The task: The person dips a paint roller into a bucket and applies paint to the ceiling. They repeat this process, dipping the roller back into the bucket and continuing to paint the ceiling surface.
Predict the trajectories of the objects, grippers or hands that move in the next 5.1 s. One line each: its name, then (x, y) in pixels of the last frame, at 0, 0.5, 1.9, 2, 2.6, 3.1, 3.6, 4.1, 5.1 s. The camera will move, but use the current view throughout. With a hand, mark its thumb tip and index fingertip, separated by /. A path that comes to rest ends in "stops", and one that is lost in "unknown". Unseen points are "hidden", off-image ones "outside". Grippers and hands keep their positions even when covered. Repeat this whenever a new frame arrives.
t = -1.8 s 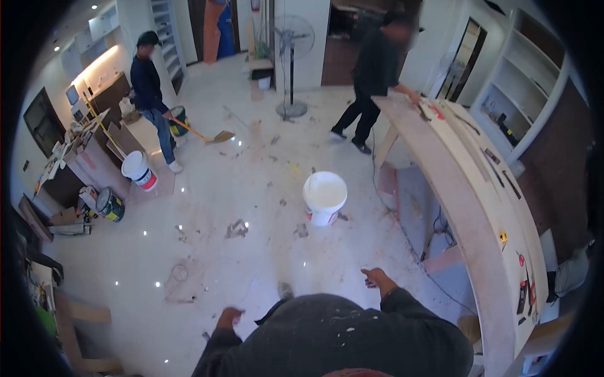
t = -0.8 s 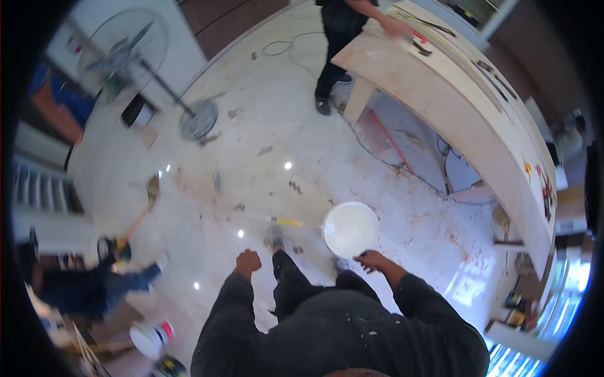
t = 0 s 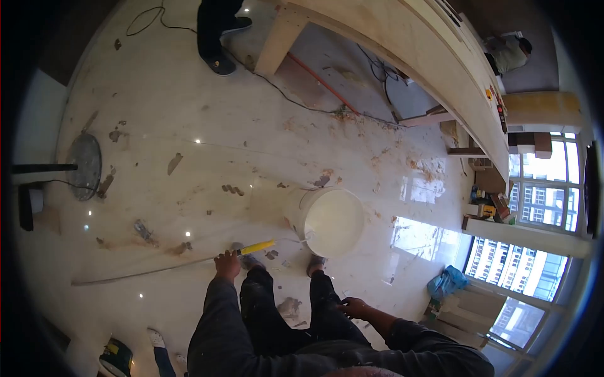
paint roller on long metal extension pole: (181, 265) (186, 272) (148, 279) (120, 271) outside outside outside (317, 28) (354, 116)
left hand: (237, 262)/(233, 251) (247, 259)/(238, 256) (274, 321)/(260, 312) (276, 328)/(263, 315) (402, 292)/(394, 279) (480, 333)/(472, 303) unknown
right hand: (336, 307)/(341, 305) (340, 301)/(343, 302) (391, 276)/(369, 278) (403, 271)/(380, 274) (388, 244)/(361, 252) (354, 280)/(350, 262) (369, 202)/(358, 203) (389, 162)/(379, 159) (433, 164)/(427, 162)

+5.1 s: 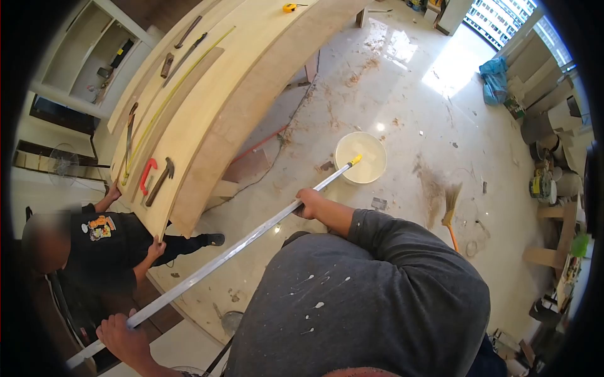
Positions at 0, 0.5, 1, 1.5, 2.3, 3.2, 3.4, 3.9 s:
paint roller on long metal extension pole: (260, 231) (261, 193) (263, 165) (305, 137) (330, 147) (304, 200) (300, 204) (286, 231)
left hand: (128, 312)/(126, 322) (84, 251)/(80, 254) (100, 199)/(92, 208) (132, 151)/(124, 156) (156, 195)/(148, 212) (165, 320)/(162, 321) (176, 311)/(174, 313) (191, 321)/(189, 323)
right hand: (296, 194)/(295, 196) (293, 177)/(292, 178) (294, 154)/(292, 155) (319, 135)/(317, 137) (330, 144)/(327, 147) (308, 183)/(307, 186) (308, 182)/(307, 184) (309, 194)/(308, 194)

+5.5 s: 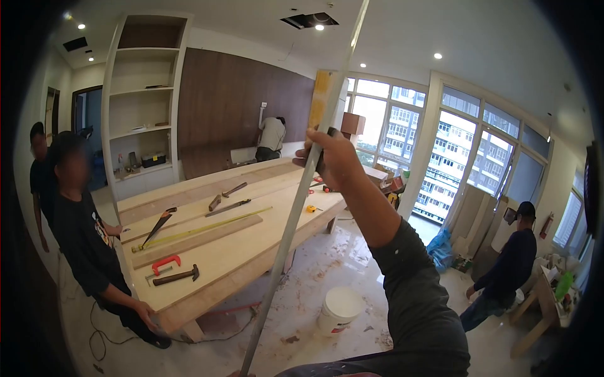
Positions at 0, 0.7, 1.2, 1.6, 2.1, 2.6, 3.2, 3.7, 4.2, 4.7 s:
paint roller on long metal extension pole: hidden (316, 152) (355, 137) (354, 136) (327, 141) (291, 147) (278, 150) (313, 147) (347, 135) (367, 137)

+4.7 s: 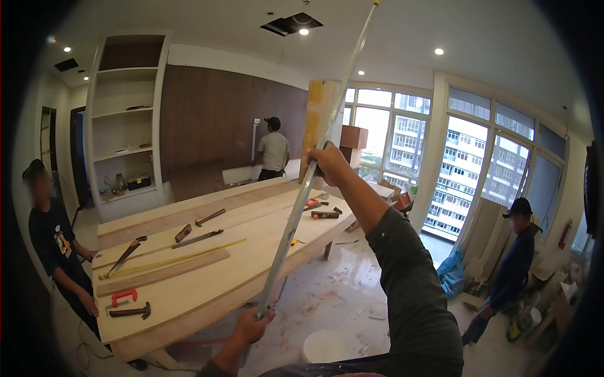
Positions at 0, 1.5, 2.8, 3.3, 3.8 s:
paint roller on long metal extension pole: (317, 156) (146, 209) (135, 234) (215, 207) (327, 168)
left hand: (273, 314)/(266, 318) outside outside outside outside
right hand: (307, 150)/(312, 149) (77, 328)/(102, 299) unknown

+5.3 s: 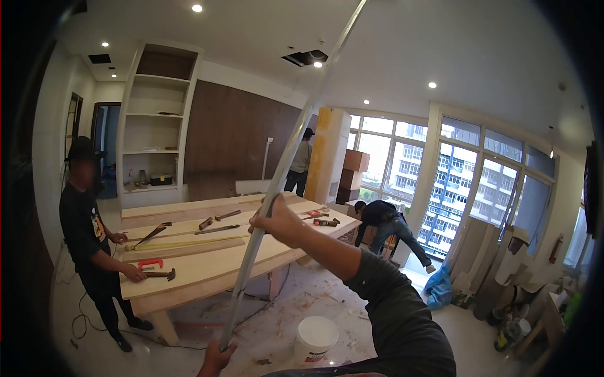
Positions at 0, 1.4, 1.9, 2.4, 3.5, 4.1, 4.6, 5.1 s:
paint roller on long metal extension pole: (282, 170) (297, 175) (342, 162) (363, 165) (282, 144) (230, 153) (174, 152) (162, 163)
left hand: (235, 346)/(228, 350) (246, 358)/(238, 364) (283, 321)/(275, 321) (316, 289)/(308, 294) (233, 276)/(227, 277) (190, 301)/(186, 303) (158, 322)/(156, 326) (158, 342)/(154, 345)
right hand: (254, 220)/(264, 205) (274, 221)/(283, 207) (330, 178)/(335, 173) (354, 166)/(354, 165) (272, 142)/(273, 145) (205, 173)/(221, 164) (136, 205)/(157, 189) (120, 225)/(138, 209)

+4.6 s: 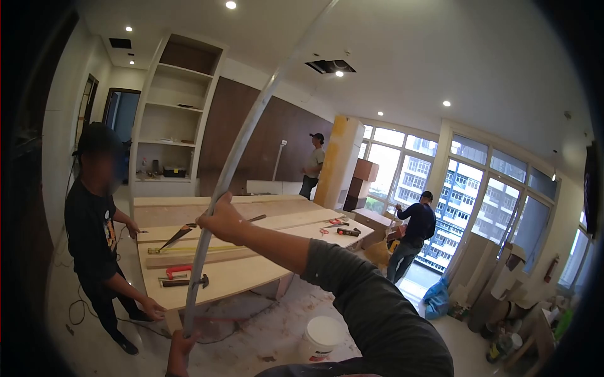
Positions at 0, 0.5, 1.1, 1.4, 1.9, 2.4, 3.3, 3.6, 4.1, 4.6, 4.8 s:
paint roller on long metal extension pole: (233, 160) (219, 170) (274, 168) (304, 170) (352, 174) (387, 182) (372, 199) (350, 224) (394, 250) (379, 350) (372, 359)
left hand: (197, 335)/(192, 338) (196, 354)/(190, 358) (216, 345)/(209, 348) (236, 336)/(230, 336) (285, 313)/(274, 316) (330, 304)/(322, 309) outside outside outside outside outside
right hand: (198, 219)/(220, 201) (186, 245)/(205, 225) (247, 222)/(261, 208) (282, 205)/(294, 193) (344, 189)/(347, 183) (381, 194)/(381, 189) (380, 265)/(376, 242) (376, 318)/(372, 282) (452, 257)/(438, 253) (374, 361)/(372, 359) (365, 372)/(360, 373)

